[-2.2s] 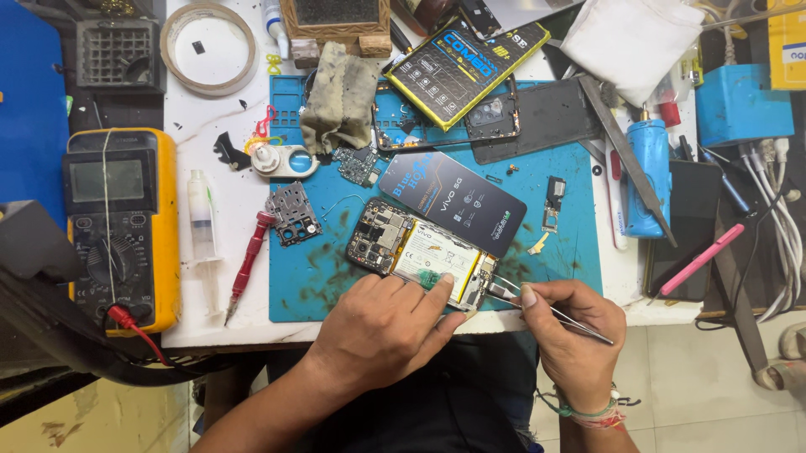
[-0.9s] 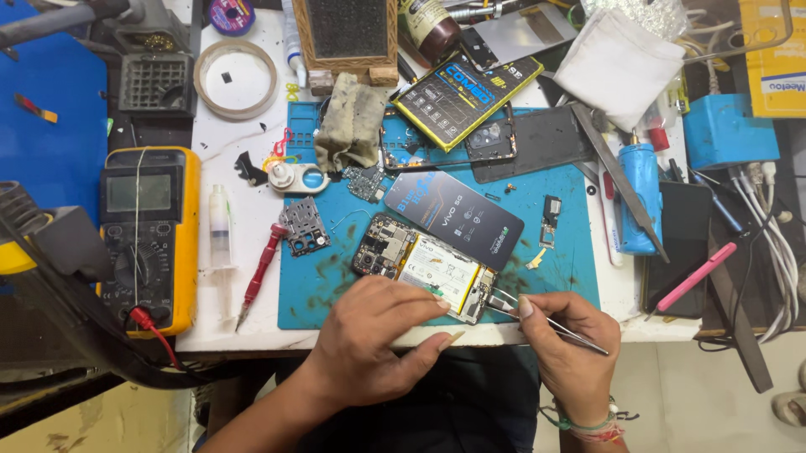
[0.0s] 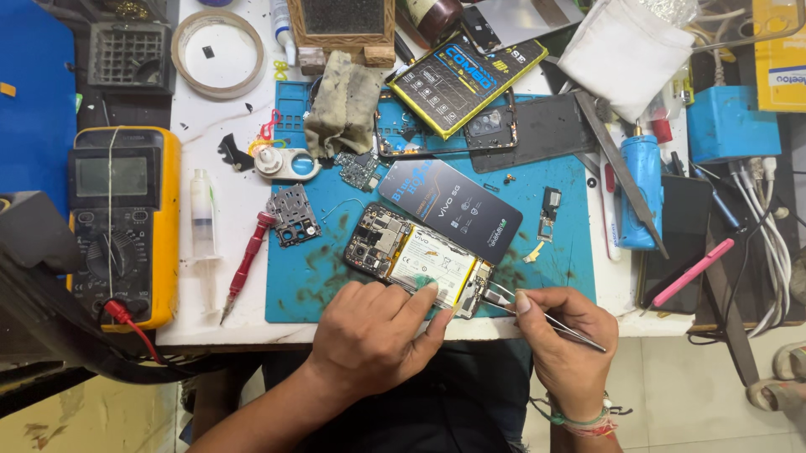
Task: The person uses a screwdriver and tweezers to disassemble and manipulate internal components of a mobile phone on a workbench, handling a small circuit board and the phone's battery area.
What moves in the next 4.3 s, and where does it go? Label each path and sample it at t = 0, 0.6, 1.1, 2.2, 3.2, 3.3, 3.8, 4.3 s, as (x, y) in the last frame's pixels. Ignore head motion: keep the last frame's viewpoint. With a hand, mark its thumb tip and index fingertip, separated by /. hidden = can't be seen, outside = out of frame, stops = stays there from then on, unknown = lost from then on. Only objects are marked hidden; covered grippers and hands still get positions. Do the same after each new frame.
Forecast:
left hand: (445, 318)/(430, 289) (450, 318)/(436, 284) (451, 321)/(436, 283) (451, 319)/(438, 278) (450, 324)/(436, 295) (451, 324)/(440, 289) (452, 321)/(447, 281) (452, 323)/(438, 291)

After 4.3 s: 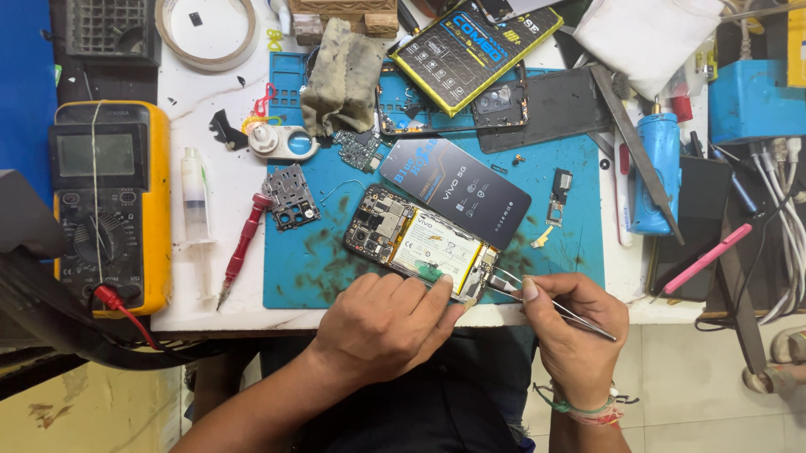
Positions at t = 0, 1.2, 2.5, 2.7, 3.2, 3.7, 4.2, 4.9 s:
left hand: (457, 314)/(443, 280) (457, 315)/(442, 283) (456, 319)/(440, 288) (450, 325)/(443, 292) (419, 341)/(457, 330) (220, 347)/(403, 263) (457, 326)/(450, 298) (459, 319)/(446, 291)

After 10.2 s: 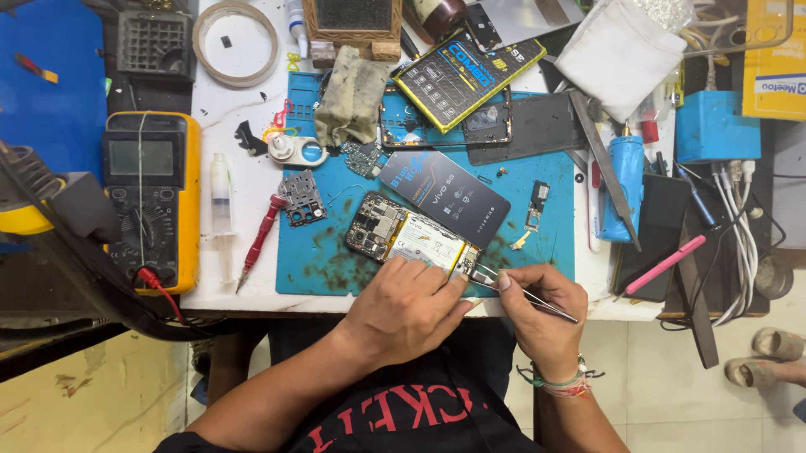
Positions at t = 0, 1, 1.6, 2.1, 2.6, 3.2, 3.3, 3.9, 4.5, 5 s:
left hand: (467, 308)/(462, 282) (468, 302)/(453, 287) (468, 300)/(452, 288) (468, 300)/(454, 288) (469, 300)/(455, 285) (471, 300)/(470, 264) stops

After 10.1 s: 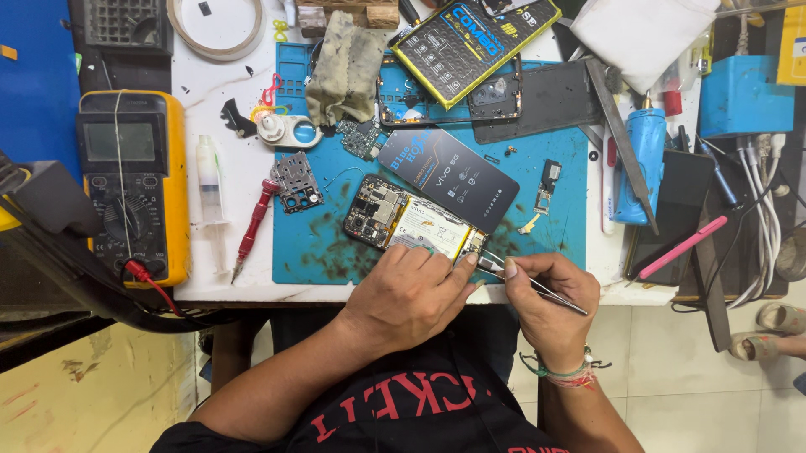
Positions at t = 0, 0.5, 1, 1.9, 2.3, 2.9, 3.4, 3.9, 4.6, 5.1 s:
metal tweezers: (531, 282) (532, 281) (532, 282) (532, 283) (532, 283) (533, 284) (534, 286) (535, 288) (538, 301) (535, 307)
right hand: (512, 265)/(512, 262) (512, 267)/(512, 262) (512, 266)/(512, 263) (512, 268)/(513, 264) (512, 268)/(512, 264) (514, 269)/(514, 264) (513, 270)/(515, 266) (514, 273)/(518, 269) (517, 288)/(520, 284) (521, 291)/(527, 291)

